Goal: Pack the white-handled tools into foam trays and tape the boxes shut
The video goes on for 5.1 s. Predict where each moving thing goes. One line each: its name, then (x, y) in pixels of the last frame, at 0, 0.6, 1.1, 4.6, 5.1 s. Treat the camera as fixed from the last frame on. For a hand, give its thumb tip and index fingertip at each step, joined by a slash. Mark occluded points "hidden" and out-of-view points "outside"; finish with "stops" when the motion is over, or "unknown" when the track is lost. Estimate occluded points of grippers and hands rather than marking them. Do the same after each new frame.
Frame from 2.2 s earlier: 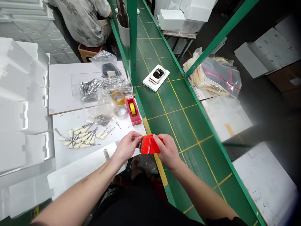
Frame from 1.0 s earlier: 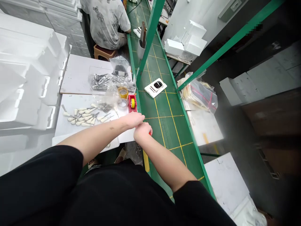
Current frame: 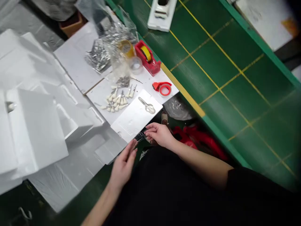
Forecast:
white foam box with taped tools: (136, 116) (136, 116) (146, 110) hidden hidden
foam tray with white model car: (162, 14) (162, 14) (162, 14) (162, 14) (175, 23)
left hand: (136, 151)/(135, 139) (133, 155)/(135, 144) (139, 128)/(147, 119) unknown
right hand: (146, 134)/(147, 132) (148, 130)/(149, 130) (152, 121)/(158, 116) (180, 43)/(178, 44) (174, 25)/(168, 28)

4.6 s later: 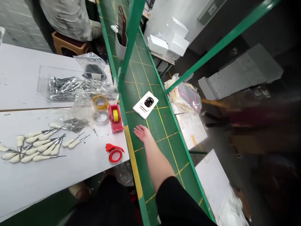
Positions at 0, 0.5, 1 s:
foam tray with white model car: (146, 104) (147, 101) (152, 109)
right hand: (143, 125)/(141, 125) (145, 110)/(141, 109) (158, 123)/(158, 117)

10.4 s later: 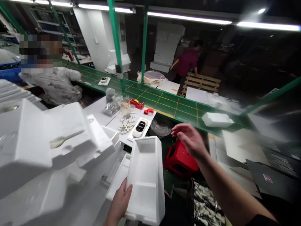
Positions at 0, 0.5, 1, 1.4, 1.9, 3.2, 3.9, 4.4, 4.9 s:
white foam box lid: (145, 179) (143, 118) (141, 99) (140, 90) (141, 123) (138, 125) stops
white-handled screwdriver: hidden hidden hidden hidden hidden hidden (126, 115) (123, 118) (120, 121)
right hand: (176, 139)/(175, 133) (166, 98)/(159, 94) unknown

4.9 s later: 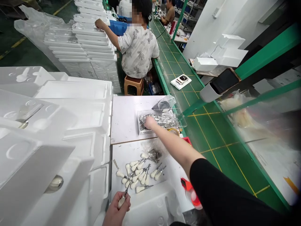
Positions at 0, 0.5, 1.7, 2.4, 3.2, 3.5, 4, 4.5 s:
white-handled screwdriver: (123, 198) outside outside outside (172, 218) hidden hidden hidden
metal tweezers: hidden (182, 202) (174, 221) (174, 215) stops
left hand: (130, 194)/(129, 201) outside outside outside outside/(165, 220) outside/(183, 219) (184, 217)/(189, 203) (184, 215)/(187, 203)
right hand: (145, 125)/(146, 123) (197, 221)/(190, 205) outside outside outside/(174, 215) outside/(176, 210) (202, 175)/(204, 165) (200, 173)/(199, 166)

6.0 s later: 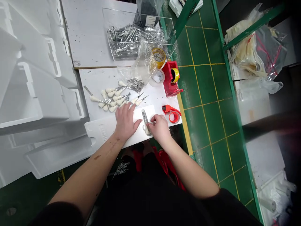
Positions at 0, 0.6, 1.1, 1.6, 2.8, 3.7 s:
red handheld packing tape dispenser: (172, 114) (172, 114) (172, 114) (170, 113) (213, 120) hidden
left hand: (142, 119)/(136, 106) (145, 124)/(144, 109) (89, 143)/(74, 131) (143, 142)/(143, 129) (208, 125)/(205, 120) unknown
right hand: (149, 124)/(151, 122) (157, 125)/(161, 115) (131, 124)/(136, 107) (172, 113)/(174, 102) (219, 120)/(214, 119) unknown

